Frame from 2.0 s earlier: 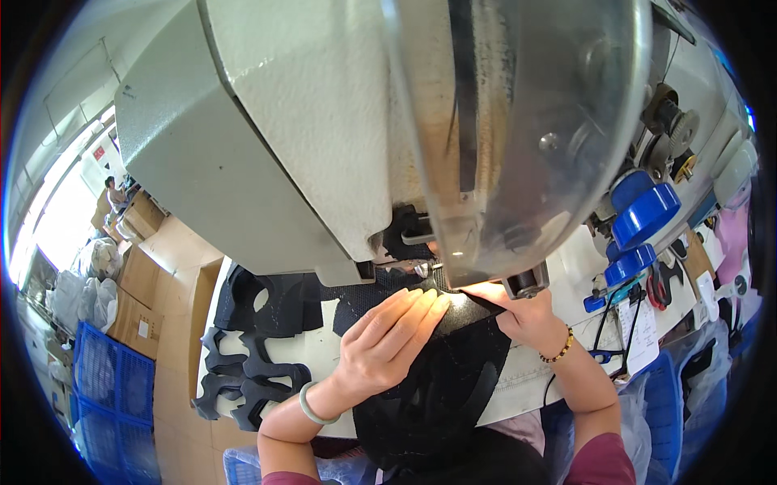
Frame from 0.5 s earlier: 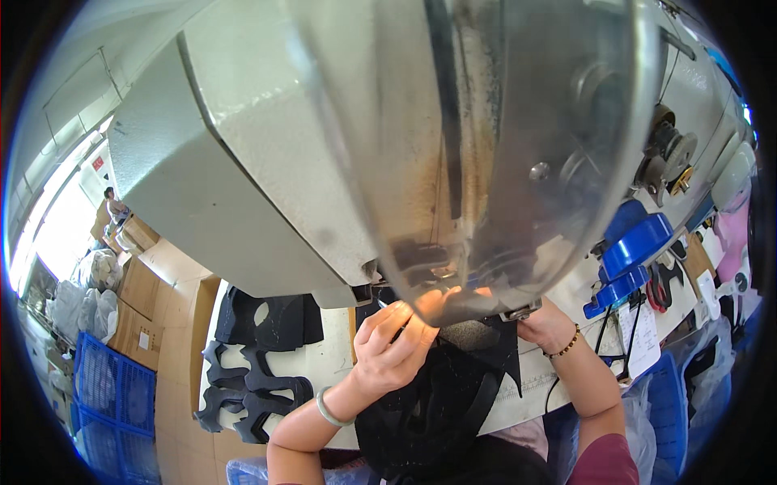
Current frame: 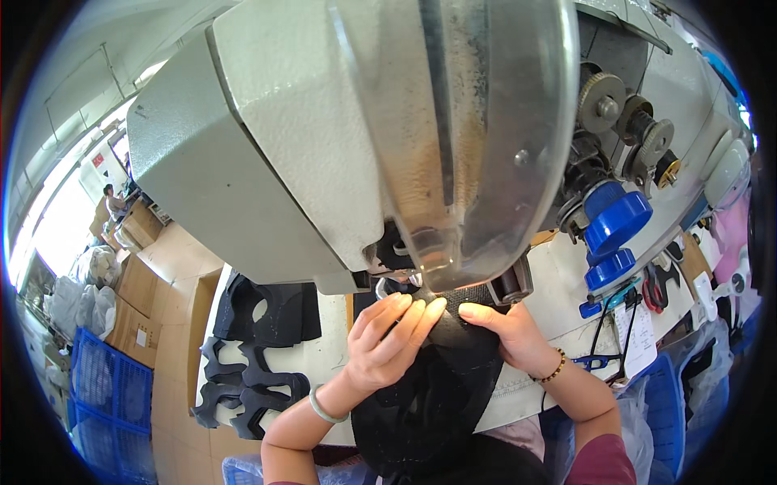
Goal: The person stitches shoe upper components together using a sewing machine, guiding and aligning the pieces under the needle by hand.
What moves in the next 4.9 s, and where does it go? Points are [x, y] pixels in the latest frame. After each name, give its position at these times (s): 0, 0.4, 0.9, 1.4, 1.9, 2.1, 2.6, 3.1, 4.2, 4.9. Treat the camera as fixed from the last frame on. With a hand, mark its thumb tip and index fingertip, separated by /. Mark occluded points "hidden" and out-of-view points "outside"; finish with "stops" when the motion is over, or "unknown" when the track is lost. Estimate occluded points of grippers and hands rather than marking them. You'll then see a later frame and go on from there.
black mesh shoe upper: [452, 333] [446, 332] [439, 329] [439, 332] [455, 319] [444, 317] [437, 342] [440, 358] [436, 358] [446, 338]
black cut-out overlay piece: [272, 380] [272, 380] [272, 380] [272, 380] [272, 380] [272, 380] [275, 383] [271, 384] [447, 356] [473, 330]
left hand: [417, 323]/[435, 306] [410, 323]/[431, 318] [397, 317]/[421, 302] [400, 324]/[426, 306] [396, 319]/[425, 299] [399, 318]/[402, 304] [254, 343]/[239, 345] [238, 352]/[238, 357] [429, 365]/[415, 380] [418, 335]/[401, 309]
right hand: [462, 312]/[457, 287] [454, 319]/[441, 312] [448, 329]/[436, 326] [468, 317]/[462, 331] [511, 213]/[518, 205] [587, 297]/[581, 277] [490, 409]/[471, 440] [467, 324]/[479, 291] [452, 339]/[449, 324] [477, 353]/[483, 353]

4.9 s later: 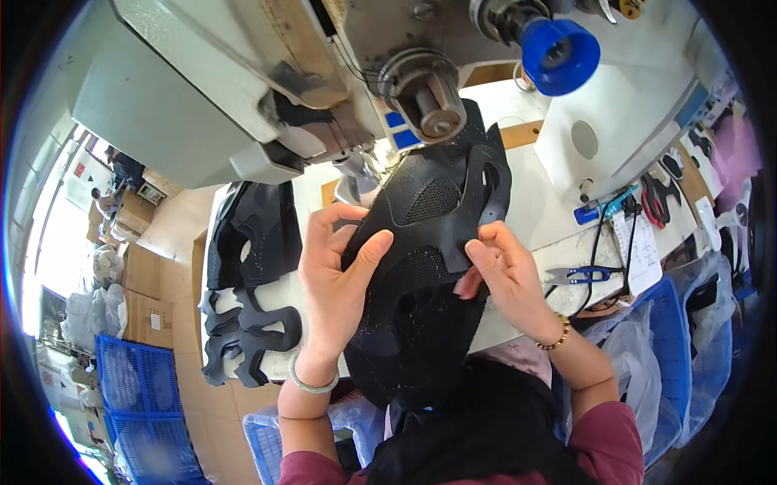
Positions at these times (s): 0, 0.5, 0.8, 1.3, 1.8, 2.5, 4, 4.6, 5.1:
black mesh shoe upper: [419, 242] [417, 259] [419, 260] [419, 257] [417, 240] [414, 236] [428, 241] [411, 233] [426, 224]
black cut-out overlay piece: [443, 228] [439, 242] [441, 252] [442, 251] [436, 240] [421, 230] [427, 219] [418, 247] [430, 239]
left hand: [385, 241]/[362, 214] [373, 249]/[346, 237] [371, 252]/[345, 240] [367, 255]/[343, 243] [374, 244]/[348, 233] [379, 227]/[361, 203] [383, 218]/[381, 202] [354, 228]/[344, 212] [380, 246]/[398, 210]
right hand: [457, 259]/[466, 260] [457, 259]/[470, 250] [456, 267]/[471, 257] [451, 273]/[473, 258] [447, 263]/[450, 242] [449, 254]/[445, 228] [445, 201]/[453, 179] [438, 197]/[451, 191] [476, 290]/[467, 245]

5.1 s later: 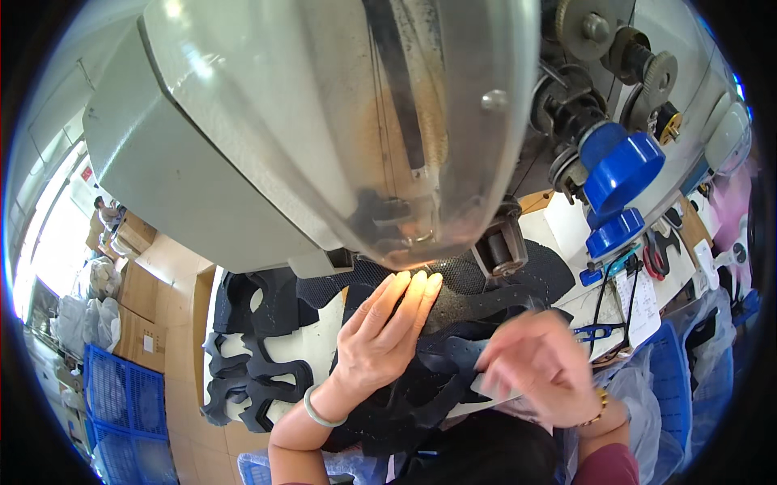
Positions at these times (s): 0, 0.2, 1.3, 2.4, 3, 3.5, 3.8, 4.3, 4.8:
black mesh shoe upper: [455, 297] [464, 304] [463, 286] [453, 291] [455, 292] [452, 288] [449, 293] [446, 305] [439, 302]
black cut-out overlay piece: [461, 315] [470, 316] [457, 305] [453, 313] [443, 306] [440, 295] [438, 291] [420, 308] [415, 314]
left hand: [409, 314]/[430, 284] [404, 315]/[433, 284] [505, 337]/[496, 340] [403, 309]/[401, 339] [385, 282]/[387, 312] [381, 261]/[376, 289] [407, 291]/[387, 289] [421, 335]/[411, 289] [404, 312]/[408, 280]
right hand: [502, 363]/[499, 325] [522, 281]/[535, 261] [509, 305]/[514, 285] [513, 320]/[496, 302] [493, 324]/[489, 310] [479, 311]/[475, 295] [467, 307]/[460, 286] [431, 315]/[429, 302] [419, 292]/[417, 294]

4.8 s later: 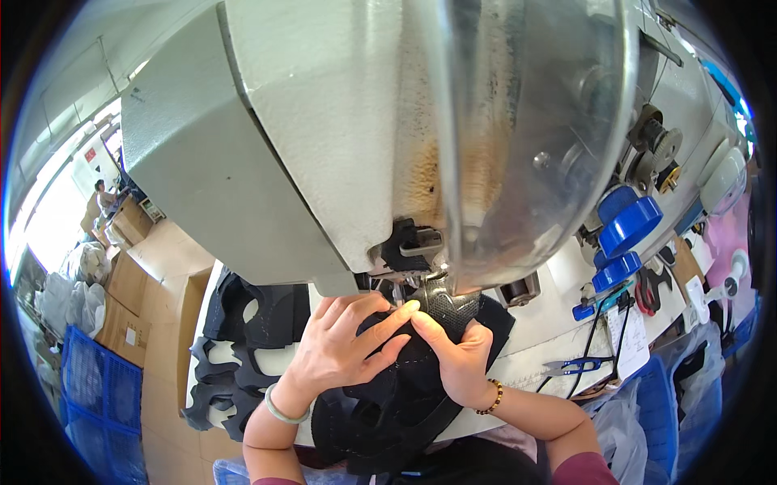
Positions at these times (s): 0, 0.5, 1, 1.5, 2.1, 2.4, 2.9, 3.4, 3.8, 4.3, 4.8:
black cut-out overlay piece: [413, 339] [400, 346] [396, 354] [389, 357] [379, 360] [387, 356] [398, 363] [393, 351] [384, 354] [401, 353] [411, 343]
left hand: [402, 337]/[410, 307] [387, 325]/[405, 302] [389, 322]/[410, 300] [392, 328]/[405, 295] [376, 325]/[394, 309] [376, 334]/[401, 309] [391, 336]/[403, 308] [369, 332]/[397, 312] [374, 336]/[402, 313] [379, 332]/[407, 303] [389, 332]/[405, 305]
right hand: [419, 319]/[416, 321] [426, 319]/[424, 319] [418, 344]/[418, 362] [431, 332]/[426, 350] [462, 312]/[457, 328] [404, 363]/[398, 356] [420, 354]/[418, 355] [425, 342]/[421, 349] [405, 355]/[403, 376] [425, 337]/[427, 371] [415, 353]/[404, 392]

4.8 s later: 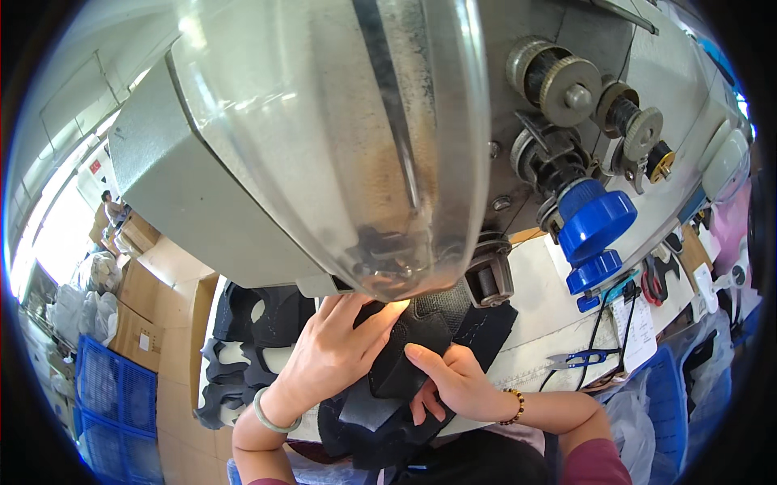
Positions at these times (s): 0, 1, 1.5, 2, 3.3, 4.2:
black cut-out overlay piece: [407, 339] [443, 356] [459, 349] [460, 356] [438, 340] [430, 334]
left hand: [385, 329]/[399, 302] [380, 341]/[411, 307] [408, 347]/[423, 348] [401, 358]/[417, 352] [397, 324]/[394, 307] [402, 366]/[409, 344]
right hand: [411, 349]/[402, 388] [474, 287]/[471, 278] [487, 311]/[505, 325] [484, 320]/[511, 337] [462, 303]/[473, 319] [444, 310]/[458, 330]

